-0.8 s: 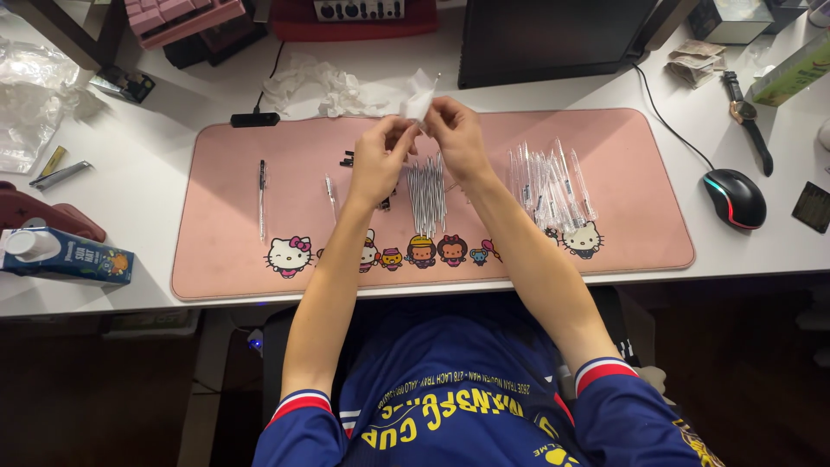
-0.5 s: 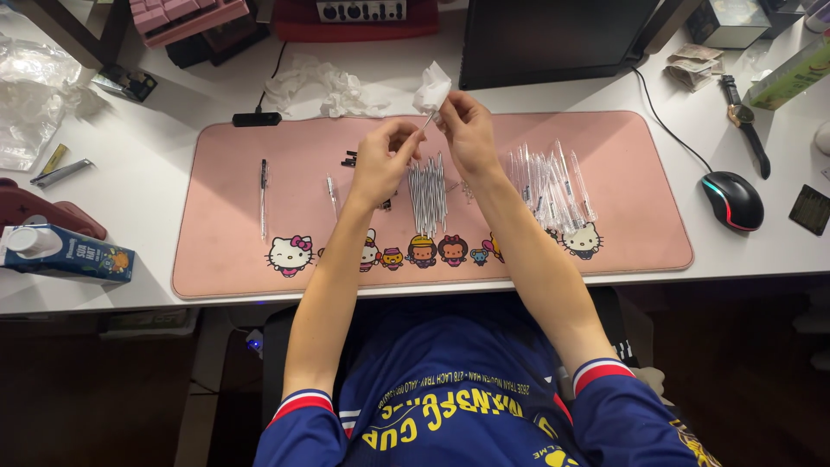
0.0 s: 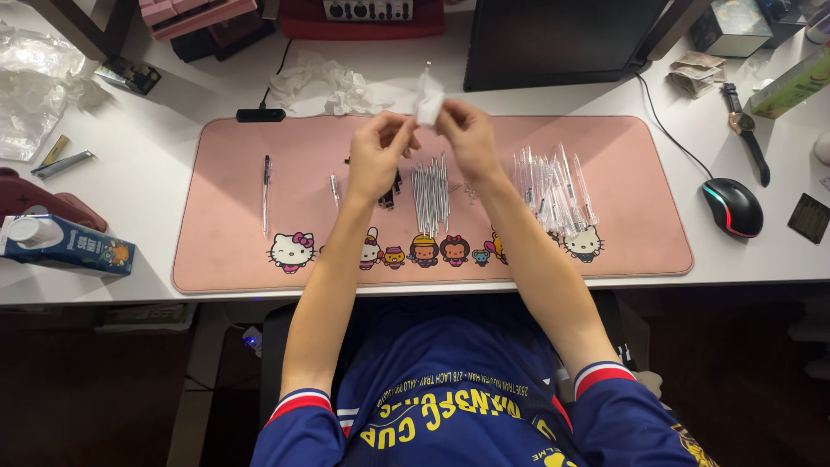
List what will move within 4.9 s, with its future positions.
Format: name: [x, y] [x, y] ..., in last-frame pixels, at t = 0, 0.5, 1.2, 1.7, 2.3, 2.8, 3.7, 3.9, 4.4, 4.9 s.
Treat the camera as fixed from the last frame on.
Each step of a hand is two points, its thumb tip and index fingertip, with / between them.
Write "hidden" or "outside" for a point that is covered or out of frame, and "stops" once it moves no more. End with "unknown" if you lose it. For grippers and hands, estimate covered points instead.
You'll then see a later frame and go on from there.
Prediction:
white tissue: [428, 101] [421, 119] [407, 156] [429, 118] [443, 97] stops
thin white pen refill: [421, 96] [398, 115] [391, 129] [368, 117] [393, 119] [454, 94] [458, 115] [460, 114] [467, 109] [466, 109]
clear pen barrel: [336, 193] [336, 193] hidden hidden hidden hidden hidden [395, 168] [412, 178] [410, 182]
left hand: [416, 122]/[420, 125] [372, 106]/[390, 117] [371, 101]/[381, 105] [328, 95]/[340, 97] [365, 103]/[374, 100] [340, 96]/[372, 107] [372, 154]/[373, 161] [408, 129]/[412, 103] [426, 152]/[439, 154] [425, 155]/[436, 161]
right hand: [430, 109]/[426, 109] [425, 121]/[423, 125] [414, 154]/[411, 161] [433, 111]/[434, 109] [411, 130]/[406, 118] [476, 84]/[469, 85] [469, 91]/[470, 80] [471, 90]/[478, 74] [492, 82]/[502, 68] [494, 82]/[502, 69]

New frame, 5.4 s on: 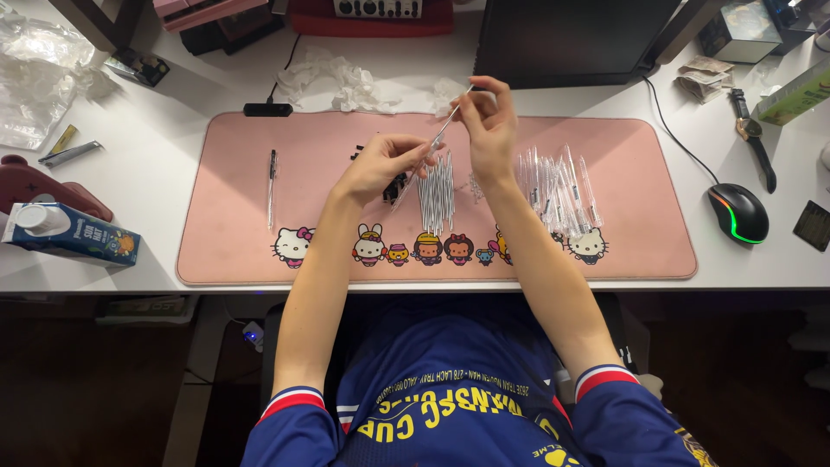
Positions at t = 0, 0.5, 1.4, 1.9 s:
thin white pen refill: [447, 122] [422, 145] hidden hidden
clear pen barrel: [415, 173] [411, 167] [417, 164] [390, 157]
left hand: [429, 146]/[444, 151] [422, 139]/[430, 136] [423, 138]/[430, 131] [395, 128]/[395, 119]
right hand: [462, 97]/[471, 83] [436, 113]/[436, 105] [425, 122]/[421, 115] [460, 124]/[466, 130]

